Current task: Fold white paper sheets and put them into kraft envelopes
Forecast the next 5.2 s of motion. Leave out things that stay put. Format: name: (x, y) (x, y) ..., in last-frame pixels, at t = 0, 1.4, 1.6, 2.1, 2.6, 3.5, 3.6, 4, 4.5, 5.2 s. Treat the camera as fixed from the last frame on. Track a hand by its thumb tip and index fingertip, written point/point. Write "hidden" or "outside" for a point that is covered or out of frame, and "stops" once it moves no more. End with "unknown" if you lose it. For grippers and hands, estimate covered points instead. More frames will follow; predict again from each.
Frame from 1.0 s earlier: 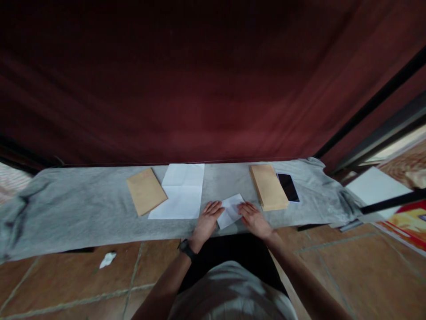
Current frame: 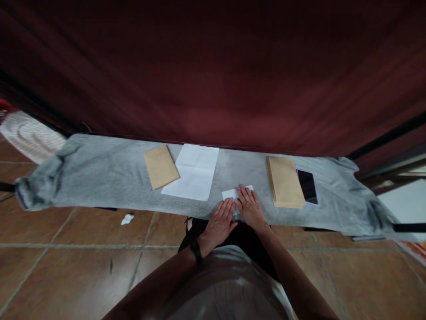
folded white paper sheet: (238, 200) (241, 191) (241, 190) (241, 190) (241, 191) (245, 193) stops
left hand: (236, 223)/(236, 205) (234, 214)/(234, 199) (242, 209)/(241, 195) (250, 203)/(245, 187) (238, 203)/(234, 189) (249, 209)/(254, 197) (248, 208)/(254, 197) (249, 208)/(255, 197) (228, 193)/(233, 181) (232, 193)/(232, 181)
right hand: (238, 202)/(237, 190) (242, 209)/(244, 195) (246, 210)/(248, 195) (246, 210)/(246, 196) (246, 208)/(249, 195) (249, 211)/(250, 196) (249, 211)/(250, 196) (249, 211)/(250, 196) (246, 208)/(249, 195) (236, 207)/(239, 190)

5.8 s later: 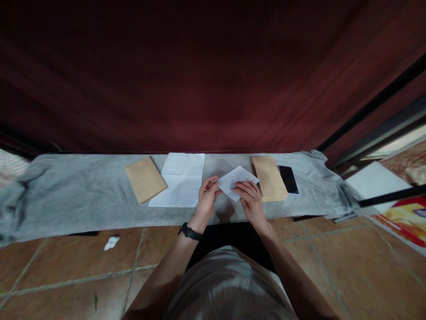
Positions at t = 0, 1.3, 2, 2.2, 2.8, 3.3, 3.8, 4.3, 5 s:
folded white paper sheet: (238, 182) (230, 192) stops
left hand: (219, 182)/(217, 179) (232, 210)/(234, 203) (237, 202)/(237, 189) (235, 197)/(236, 186) (233, 196)/(235, 186) (229, 222)/(233, 205) (229, 228)/(231, 210) (229, 225)/(233, 208) (227, 200)/(230, 192)
right hand: (241, 197)/(231, 191) (234, 213)/(228, 203) (233, 218)/(229, 208) (233, 218)/(229, 208) (233, 218)/(228, 207) (237, 216)/(230, 208) (227, 202)/(225, 192) (228, 192)/(229, 183) (228, 215)/(229, 201)

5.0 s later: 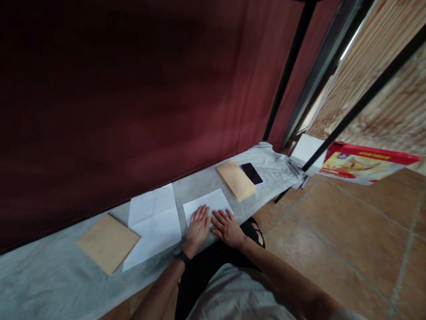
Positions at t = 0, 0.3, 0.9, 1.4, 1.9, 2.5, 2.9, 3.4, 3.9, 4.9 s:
left hand: (208, 220)/(209, 210) (208, 212)/(206, 202) (203, 218)/(205, 205) (200, 217)/(191, 208) (208, 218)/(209, 205) (206, 221)/(201, 209) (204, 219)/(204, 208) (205, 212)/(205, 201) (207, 213)/(207, 203) (218, 241)/(215, 224)
right hand: (213, 234)/(210, 220) (213, 233)/(209, 219) (204, 214)/(204, 203) (213, 211)/(214, 200) (209, 212)/(209, 201) (213, 218)/(213, 204) (210, 236)/(206, 222) (211, 236)/(207, 222) (215, 236)/(208, 226) (208, 207)/(205, 198)

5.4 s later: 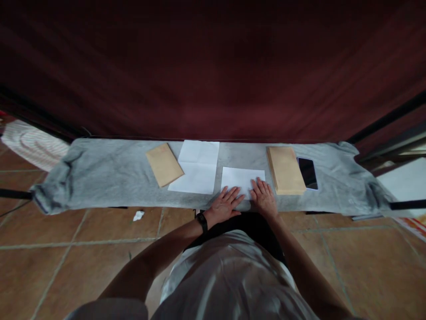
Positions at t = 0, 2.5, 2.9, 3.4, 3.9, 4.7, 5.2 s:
folded white paper sheet: (244, 183) (235, 173) (242, 181) stops
right hand: (252, 193)/(253, 182) (258, 182)/(257, 179) (262, 190)/(259, 186) (244, 188)/(244, 177) (248, 186)/(250, 176) (245, 182)/(246, 173) (246, 181)/(249, 172)

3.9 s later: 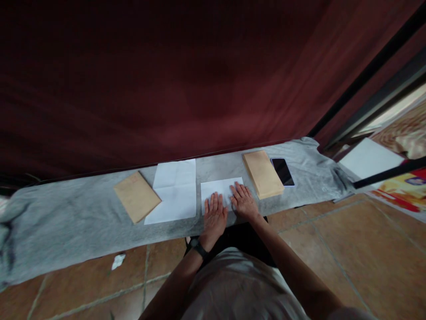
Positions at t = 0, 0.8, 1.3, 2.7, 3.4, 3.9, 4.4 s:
folded white paper sheet: (223, 196) (223, 195) (223, 195) (239, 196) (229, 204) (230, 204) (229, 196)
left hand: (226, 207)/(223, 195) (221, 199)/(212, 188) (218, 200)/(213, 188) (236, 223)/(240, 209) (218, 226)/(226, 221) (213, 224)/(222, 218) (216, 203)/(217, 206)
right hand: (232, 198)/(232, 187) (228, 194)/(228, 185) (229, 194)/(230, 183) (244, 218)/(245, 214) unknown

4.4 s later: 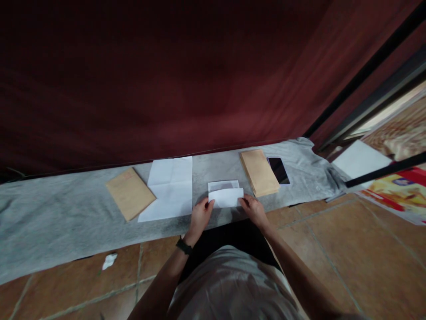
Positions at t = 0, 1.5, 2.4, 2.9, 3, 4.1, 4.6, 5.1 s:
left hand: (213, 201)/(213, 204) (218, 194)/(214, 187) (222, 203)/(217, 190) (223, 203)/(217, 190) (222, 203)/(217, 190) (219, 206)/(221, 195) (215, 203)/(220, 200) (213, 195)/(212, 196)
right hand: (240, 200)/(239, 200) (226, 199)/(227, 187) (232, 200)/(233, 188) (231, 211)/(232, 196) (232, 211)/(233, 196) (232, 208)/(232, 195) (236, 200)/(232, 196) (236, 185)/(234, 184)

